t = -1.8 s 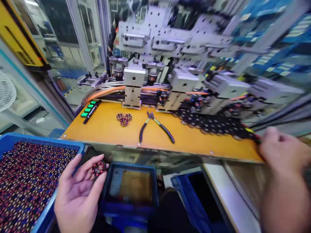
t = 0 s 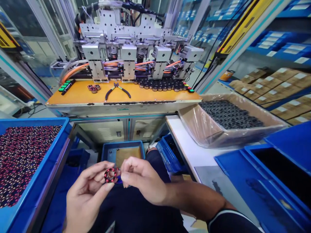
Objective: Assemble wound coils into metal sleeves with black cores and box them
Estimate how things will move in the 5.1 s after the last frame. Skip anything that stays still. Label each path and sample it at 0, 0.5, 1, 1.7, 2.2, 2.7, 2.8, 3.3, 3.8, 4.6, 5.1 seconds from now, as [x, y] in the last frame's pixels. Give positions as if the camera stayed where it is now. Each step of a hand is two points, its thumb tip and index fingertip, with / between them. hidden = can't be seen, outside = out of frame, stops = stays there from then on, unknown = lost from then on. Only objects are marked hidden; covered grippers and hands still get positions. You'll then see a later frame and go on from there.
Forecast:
red-wound ring stator coil: [111, 175] [117, 181] [117, 181] [128, 195] [122, 189] [122, 193] [121, 193] [119, 194] [117, 196] [119, 195] [121, 185]
left hand: [110, 179]/[103, 166] [116, 183]/[115, 173] [118, 185]/[114, 172] [128, 201]/[126, 181] [121, 195]/[120, 180] [123, 202]/[120, 181] [123, 204]/[120, 181] [121, 206]/[120, 184] [118, 212]/[120, 189] [121, 209]/[124, 190] [124, 195]/[123, 180]
right hand: [120, 173]/[125, 174] [119, 170]/[128, 170] [126, 175]/[135, 173] [121, 189]/[123, 184] [123, 181]/[127, 180] [128, 185]/[129, 191] [129, 187]/[130, 191] [128, 188]/[129, 192] [132, 194]/[132, 188] [126, 199]/[127, 193] [128, 187]/[128, 187]

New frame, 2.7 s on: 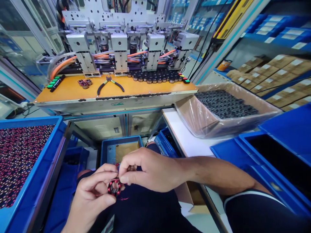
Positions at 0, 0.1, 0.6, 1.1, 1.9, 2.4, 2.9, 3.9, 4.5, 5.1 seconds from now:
red-wound ring stator coil: [115, 187] [114, 188] [112, 188] [109, 191] [110, 190] [114, 180] [111, 179] [110, 193] [105, 185] [102, 178]
left hand: [116, 196]/[114, 176] [117, 198]/[113, 176] [114, 200]/[113, 179] [110, 206]/[113, 184] [112, 204]/[117, 184] [117, 189]/[117, 175] [108, 204]/[101, 193] [91, 213]/[104, 184] [94, 210]/[89, 185] [99, 202]/[88, 186]
right hand: [120, 180]/[121, 185] [122, 181]/[123, 185] [120, 183]/[122, 186] [124, 188]/[124, 182] [116, 194]/[118, 187] [119, 182]/[120, 182] [122, 171]/[121, 178] [118, 185]/[119, 191] [118, 175]/[116, 180] [118, 168]/[115, 175]

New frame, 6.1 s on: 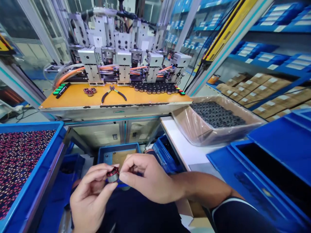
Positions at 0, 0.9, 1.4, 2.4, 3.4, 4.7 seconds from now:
red-wound ring stator coil: [113, 175] [116, 165] [114, 161] [114, 177] [79, 174] [94, 170]
cutting pliers with black and green handles: [113, 93] [113, 93] [113, 93] [113, 93] [117, 101] [123, 182]
left hand: [114, 180]/[106, 175] [111, 174]/[106, 167] [112, 167]/[107, 157] [113, 185]/[115, 178] [81, 184]/[78, 179] [95, 179]/[95, 172]
right hand: [117, 178]/[124, 180] [120, 166]/[120, 160] [118, 176]/[117, 162] [121, 181]/[124, 178] [123, 111]/[119, 102] [132, 203]/[112, 186]

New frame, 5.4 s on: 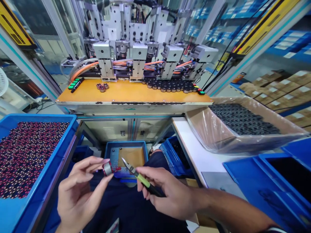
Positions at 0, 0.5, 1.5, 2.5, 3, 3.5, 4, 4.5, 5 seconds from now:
red-wound ring stator coil: [107, 169] [109, 170] [110, 173] hidden hidden outside outside hidden hidden
red-wound ring stator coil: [105, 86] [105, 86] [105, 86] [105, 86] [105, 86] [105, 86] [105, 86] [105, 86] [98, 87]
cutting pliers with black and green handles: [141, 178] [135, 185] [135, 185] hidden hidden [127, 90] [126, 89] [119, 86] [120, 86]
right hand: [147, 201]/[130, 173] [143, 220]/[126, 198] [143, 209]/[130, 200] unknown

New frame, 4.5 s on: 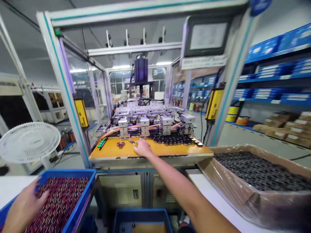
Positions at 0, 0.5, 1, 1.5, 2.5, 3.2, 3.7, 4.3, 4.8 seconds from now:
red-wound ring stator coil: [123, 144] [120, 145] [106, 155] [109, 161] outside outside outside outside outside
left hand: [50, 188]/[42, 184] [123, 142]/[118, 140] [108, 151]/[105, 149] [110, 155]/[108, 153] outside/[99, 223] outside/[113, 218] outside/[120, 219] outside outside
right hand: [134, 148]/[137, 145] [134, 146]/[137, 144] [133, 148]/[135, 145] [125, 156]/[122, 147] outside outside outside outside outside

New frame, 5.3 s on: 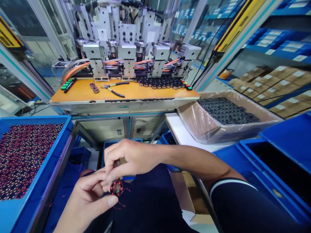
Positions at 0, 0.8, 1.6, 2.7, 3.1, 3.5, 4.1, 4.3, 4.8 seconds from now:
red-wound ring stator coil: [117, 188] [108, 186] [107, 190] [100, 194] [103, 184] [106, 177] [109, 194] [108, 185] [104, 199]
left hand: [116, 191]/[115, 174] [110, 194]/[107, 180] [113, 199]/[109, 182] [97, 212]/[106, 187] [110, 193]/[103, 177] [107, 182]/[107, 174] [101, 215]/[111, 187] [111, 196]/[113, 184] [97, 203]/[106, 183]
right hand: [105, 183]/[111, 179] [114, 179]/[113, 185] [114, 187]/[115, 190] [106, 200]/[108, 191] [108, 186]/[107, 183] [113, 183]/[111, 180] [118, 190]/[119, 192] [115, 185]/[116, 189] [109, 195]/[114, 196]

